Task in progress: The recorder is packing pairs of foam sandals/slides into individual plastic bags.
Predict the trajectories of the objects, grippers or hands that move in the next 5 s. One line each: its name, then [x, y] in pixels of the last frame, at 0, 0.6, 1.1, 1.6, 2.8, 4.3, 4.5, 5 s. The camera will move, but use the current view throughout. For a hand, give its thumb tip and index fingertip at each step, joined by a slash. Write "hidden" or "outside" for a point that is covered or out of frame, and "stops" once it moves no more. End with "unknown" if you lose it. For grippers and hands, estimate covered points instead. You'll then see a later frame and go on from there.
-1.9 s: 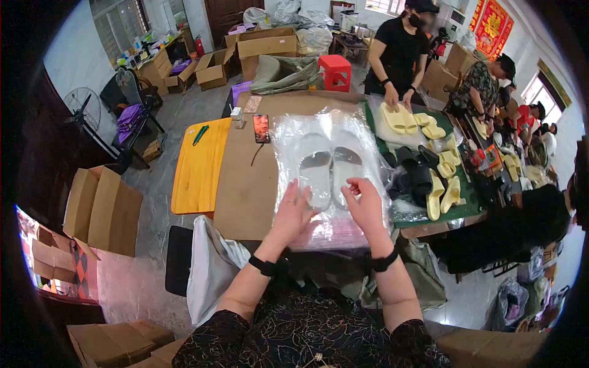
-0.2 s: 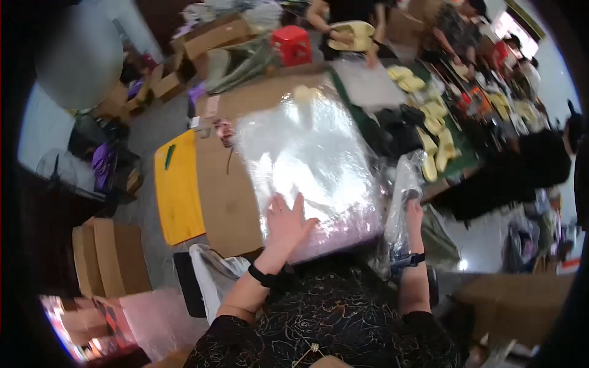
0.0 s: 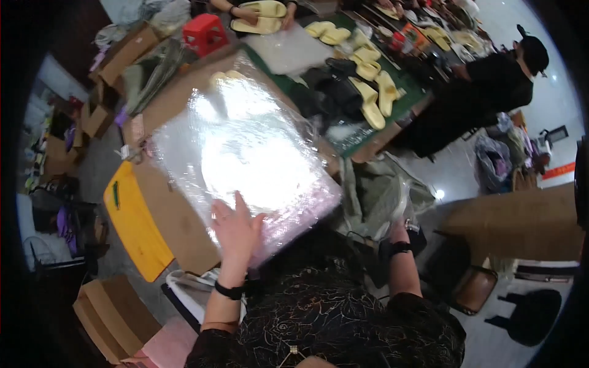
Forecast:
pair of white slides: [398, 207] hidden hidden hidden [381, 194] stops
clear plastic bag: [396, 210] hidden hidden hidden [383, 195] stops
green woven sack: [377, 193] [376, 189] [371, 187] [381, 196] [376, 214] [370, 210] stops
left hand: [264, 215]/[239, 192] [254, 220]/[228, 197] [249, 223]/[226, 199] [238, 236]/[214, 212] [243, 212]/[224, 187] stops
right hand: [395, 183]/[386, 187] [382, 184]/[381, 187] [369, 156]/[369, 161] [352, 190]/[361, 185] [380, 258]/[377, 262] [378, 253]/[373, 252] [377, 251]/[371, 248] [382, 247]/[377, 247]

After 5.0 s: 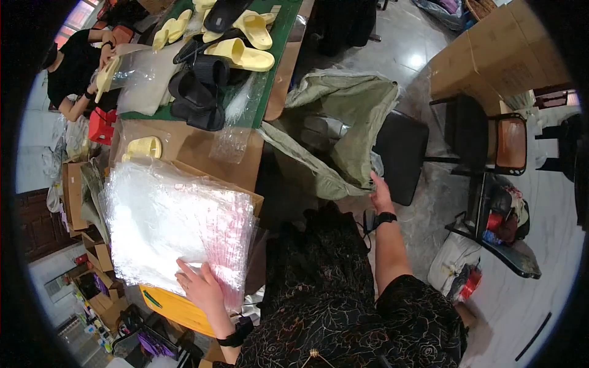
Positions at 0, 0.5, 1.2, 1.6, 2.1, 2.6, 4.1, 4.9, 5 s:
pair of black slides: [225, 13] [225, 13] [225, 13] [196, 44] [202, 36] [122, 88] [164, 160] [191, 239] [194, 209]
left hand: [205, 260]/[178, 255] [204, 260]/[179, 255] [215, 261]/[185, 258] [221, 263]/[190, 260] [224, 264]/[195, 263] [219, 253]/[190, 254] [215, 239]/[195, 234] stops
right hand: [380, 171]/[377, 172] [377, 176]/[373, 184] [262, 97]/[263, 94] [213, 45]/[230, 30] [221, 37]/[232, 28] [155, 54]/[145, 56] [179, 135]/[194, 129] [219, 212]/[212, 198] [224, 187]/[227, 174]

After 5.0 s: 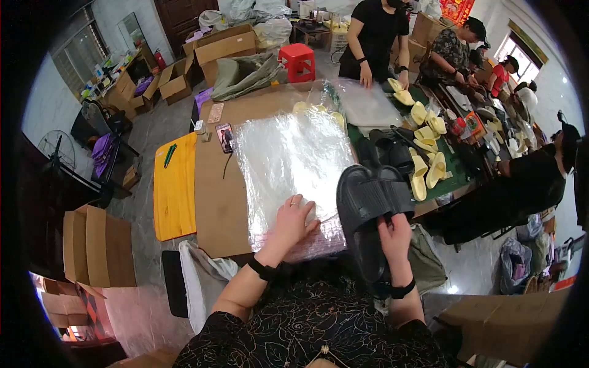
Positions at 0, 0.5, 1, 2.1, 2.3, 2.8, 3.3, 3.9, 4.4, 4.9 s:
pair of black slides: [375, 210] [387, 220] [364, 232] [319, 181] [316, 171] [310, 175] [317, 170] [399, 267] hidden hidden
clear plastic bag: [294, 181] [299, 180] [300, 178] [314, 186] [315, 183] [307, 183] [317, 179] [398, 270] hidden hidden
left hand: [316, 221]/[312, 203] [312, 213]/[312, 206] [314, 189]/[302, 190] [326, 231]/[341, 212] [322, 248]/[336, 225] [295, 203]/[280, 177] [296, 210]/[274, 183] [291, 214]/[277, 187] [287, 217]/[272, 191] [290, 219]/[274, 192]
right hand: [381, 219]/[388, 218] [391, 224]/[401, 232] [366, 249]/[377, 246] [322, 189]/[332, 186] [318, 181]/[329, 168] [329, 193]/[334, 194] [315, 166]/[324, 169] [407, 258]/[406, 265] [381, 169]/[381, 173] [383, 154]/[381, 158]

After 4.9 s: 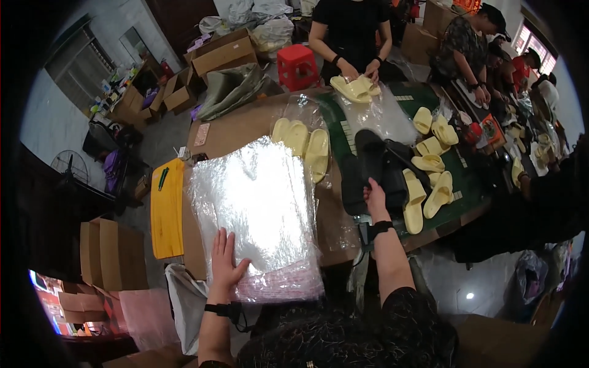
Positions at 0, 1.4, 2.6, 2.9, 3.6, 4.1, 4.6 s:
pair of black slides: [363, 170] [251, 230] [354, 267] [335, 280] [327, 290] [304, 289] [287, 284]
clear plastic bag: [258, 219] [258, 219] [258, 219] [255, 222] [260, 225] [254, 221] [254, 232]
left hand: [248, 261]/[231, 235] [253, 255]/[247, 239] [261, 255]/[264, 243] [273, 273]/[271, 243] [256, 246]/[271, 238] [257, 243]/[270, 237] [265, 272]/[271, 253]
right hand: [370, 178]/[369, 182] [263, 271]/[284, 267] [360, 278]/[369, 270] [343, 294]/[353, 283] [334, 304]/[344, 294] [305, 294]/[314, 294] [284, 284]/[293, 285]

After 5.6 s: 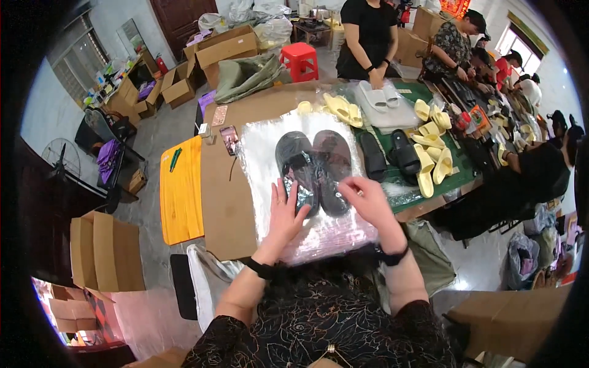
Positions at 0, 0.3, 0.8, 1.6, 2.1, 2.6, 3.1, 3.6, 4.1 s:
pair of black slides: [314, 172] [311, 168] [379, 218] hidden hidden hidden hidden hidden hidden
clear plastic bag: [315, 184] [313, 180] [378, 227] hidden hidden hidden hidden hidden hidden
pair of black slides: [389, 153] [389, 153] [389, 153] [393, 149] [375, 147] [367, 162] [354, 160] [353, 161] [362, 174]
left hand: [307, 206]/[293, 182] [299, 210]/[290, 186] [296, 210]/[284, 188] [296, 217]/[285, 195] [300, 218]/[288, 196] [300, 220]/[287, 197] [300, 219]/[289, 196] stops
right hand: [340, 188]/[343, 191] [309, 170]/[322, 168] [393, 214]/[391, 218] [401, 163]/[402, 155] [363, 161]/[362, 158] [370, 163]/[375, 165] [352, 166]/[353, 152] [347, 172]/[353, 164] [352, 182]/[354, 177]

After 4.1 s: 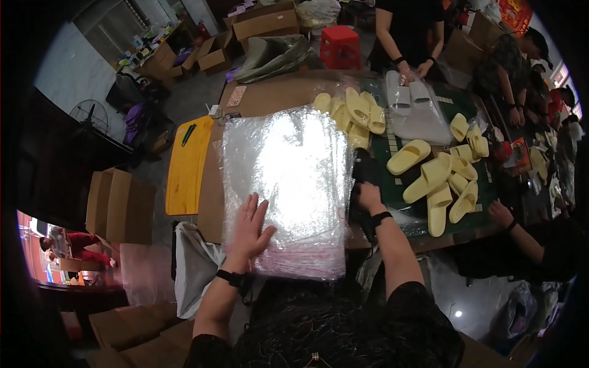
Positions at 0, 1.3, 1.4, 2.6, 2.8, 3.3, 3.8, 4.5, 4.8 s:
pair of black slides: [365, 189] [259, 205] [261, 207] [310, 289] [315, 292] [316, 295] [327, 299] [294, 277] [284, 229]
left hand: [275, 228]/[267, 203] [282, 248]/[281, 226] [280, 248]/[278, 227] [275, 219]/[275, 215] [273, 216]/[272, 214] [279, 224]/[280, 220] [292, 234]/[295, 220] [285, 236]/[293, 229] [277, 246]/[285, 239]
right hand: [355, 193]/[359, 187] [287, 191]/[296, 175] [285, 191]/[294, 176] [351, 285]/[358, 273] [351, 286]/[358, 279] [352, 288]/[360, 282] [365, 293]/[375, 286] [307, 262]/[322, 268] [308, 227]/[319, 232]

